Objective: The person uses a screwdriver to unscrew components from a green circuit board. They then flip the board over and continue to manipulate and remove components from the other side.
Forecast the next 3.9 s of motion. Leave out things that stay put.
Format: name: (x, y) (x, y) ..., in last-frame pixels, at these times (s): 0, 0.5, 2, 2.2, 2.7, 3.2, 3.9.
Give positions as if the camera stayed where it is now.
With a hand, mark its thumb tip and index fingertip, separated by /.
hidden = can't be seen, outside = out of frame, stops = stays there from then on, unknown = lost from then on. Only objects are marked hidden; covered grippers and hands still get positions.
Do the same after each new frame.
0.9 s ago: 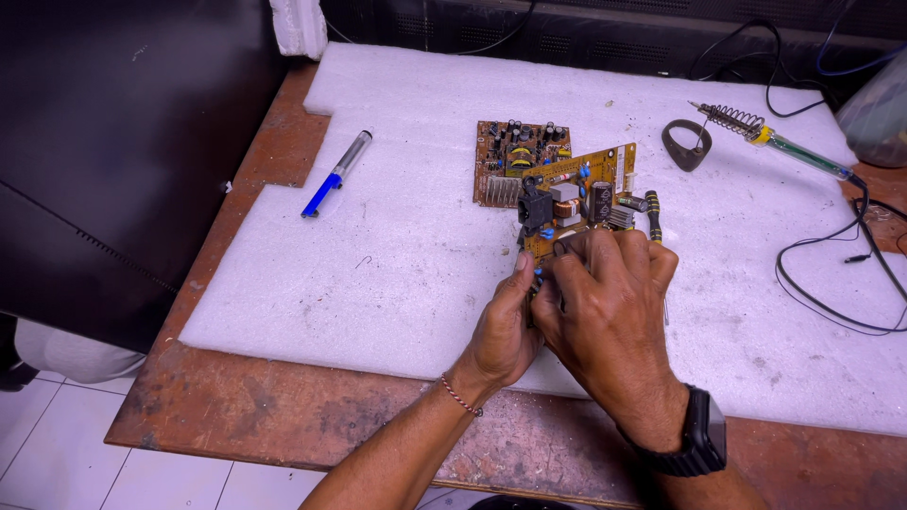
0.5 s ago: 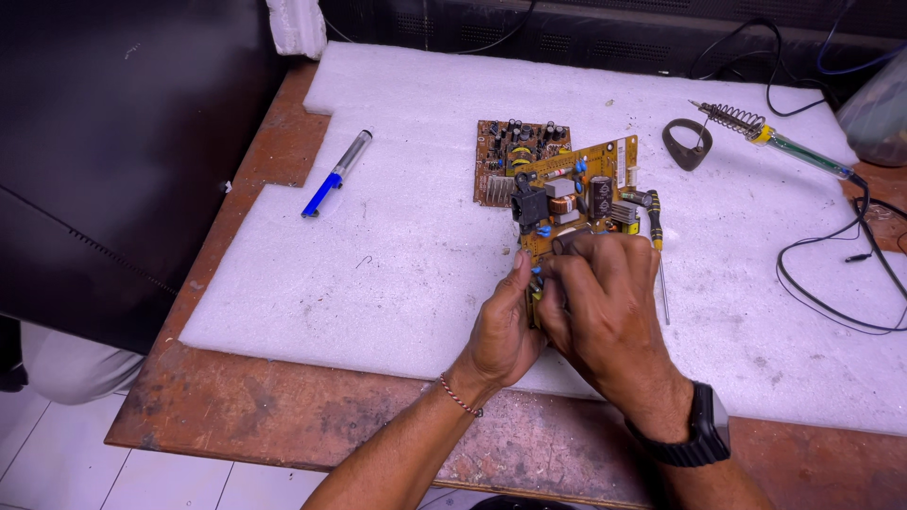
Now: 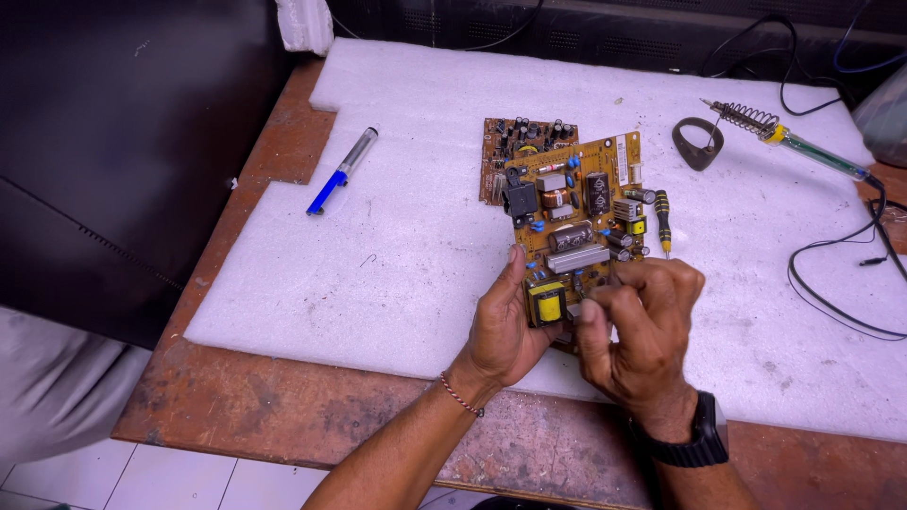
left hand: (527, 244)/(575, 237) (527, 253)/(579, 240) (519, 263)/(568, 246) stops
right hand: (596, 312)/(598, 324) (573, 303)/(558, 303) (571, 309)/(556, 281) (574, 308)/(554, 284) (574, 306)/(555, 290) stops

